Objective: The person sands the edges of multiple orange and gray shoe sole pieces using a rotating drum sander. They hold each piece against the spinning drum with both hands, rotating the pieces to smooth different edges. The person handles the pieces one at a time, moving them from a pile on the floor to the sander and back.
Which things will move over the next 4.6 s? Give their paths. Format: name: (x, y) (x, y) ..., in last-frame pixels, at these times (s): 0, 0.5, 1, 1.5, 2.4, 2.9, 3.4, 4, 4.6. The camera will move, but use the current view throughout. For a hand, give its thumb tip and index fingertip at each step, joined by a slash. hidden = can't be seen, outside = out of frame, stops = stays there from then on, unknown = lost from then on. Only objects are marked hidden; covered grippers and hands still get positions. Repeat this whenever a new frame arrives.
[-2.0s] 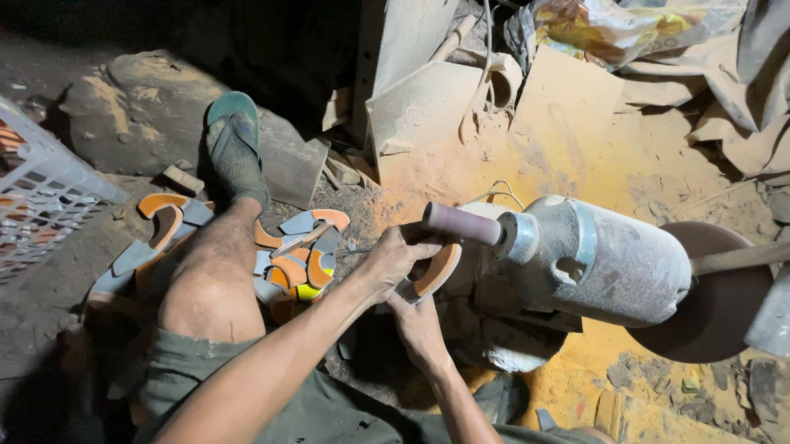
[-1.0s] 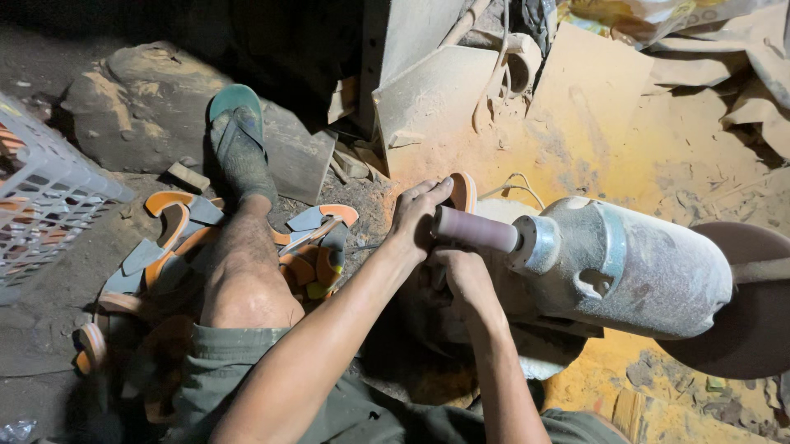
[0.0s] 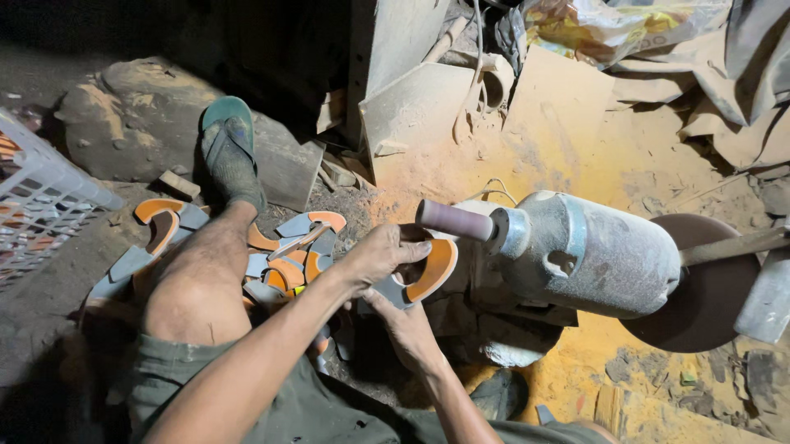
curved orange and gray sole piece: (427, 277) (425, 265) (435, 229) (435, 233) (437, 275) (440, 270) (444, 272) (443, 247) (445, 230)
left hand: (432, 247)/(438, 251) (419, 231)/(428, 227) (424, 189)/(423, 198) (424, 196)/(427, 201) (423, 246)/(444, 239) (424, 241)/(438, 245) (427, 236)/(440, 233) (433, 203)/(440, 205) (437, 180)/(447, 181)
right hand: (372, 294)/(371, 278) (381, 284)/(374, 281) (410, 256)/(402, 258) (403, 261)/(396, 260) (449, 297)/(445, 301) (461, 287)/(456, 309) (461, 279)/(452, 297) (456, 255)/(439, 266) (453, 250)/(441, 253)

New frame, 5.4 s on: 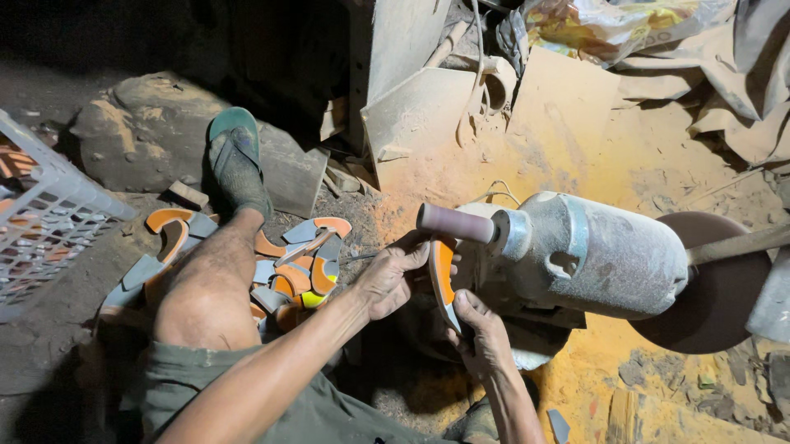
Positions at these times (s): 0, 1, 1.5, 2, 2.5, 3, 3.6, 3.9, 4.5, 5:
curved orange and gray sole piece: (442, 284) (436, 283) (440, 239) (434, 268) (435, 286) (442, 275) (431, 280) (428, 278) (428, 277) (431, 287)
left hand: (429, 245)/(446, 246) (428, 227)/(445, 234) (434, 188)/(435, 192) (427, 207)/(439, 217) (426, 241)/(444, 243) (438, 258)/(441, 254) (425, 250)/(433, 264) (422, 245)/(434, 251) (424, 244)/(436, 248) (425, 246)/(441, 265)
right hand: (459, 293)/(451, 307) (449, 279)/(431, 288) (440, 255)/(435, 267) (448, 269)/(431, 279) (447, 295)/(435, 305) (457, 283)/(449, 290) (446, 257)/(419, 268) (442, 254)/(422, 266) (443, 256)/(424, 265) (447, 268)/(421, 282)

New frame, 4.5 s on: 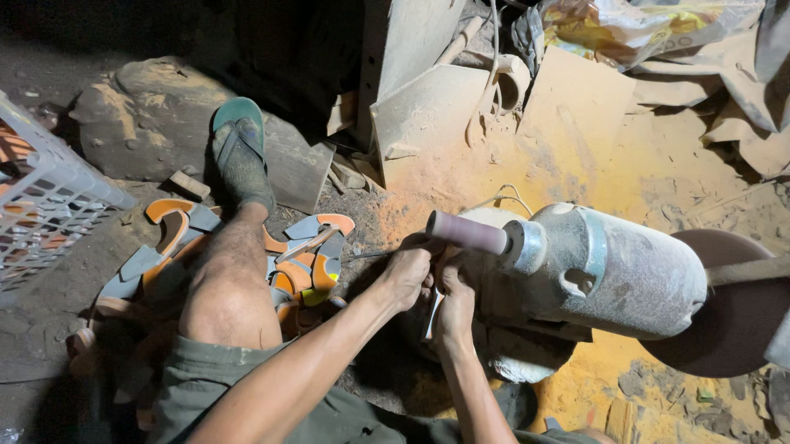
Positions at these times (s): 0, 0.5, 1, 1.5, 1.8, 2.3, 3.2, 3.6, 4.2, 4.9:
curved orange and gray sole piece: (436, 285) (441, 298) (453, 238) (468, 218) (469, 215) (465, 224) (461, 239) (461, 231) (444, 279) (457, 230)
left hand: (433, 250)/(446, 255) (436, 255)/(452, 276) (434, 243)/(447, 241) (449, 228)/(458, 221) (449, 226)/(456, 213) (438, 239)/(451, 234) (442, 234)/(454, 231) (443, 218)/(451, 217) (426, 261)/(439, 272) (440, 218)/(447, 212)
right hand: (452, 263)/(433, 273) (459, 280)/(430, 292) (425, 277)/(425, 284) (435, 253)/(436, 280) (437, 252)/(434, 275) (433, 269)/(430, 280) (457, 270)/(457, 274) (454, 262)/(453, 265) (460, 301)/(451, 294) (445, 259)/(443, 261)

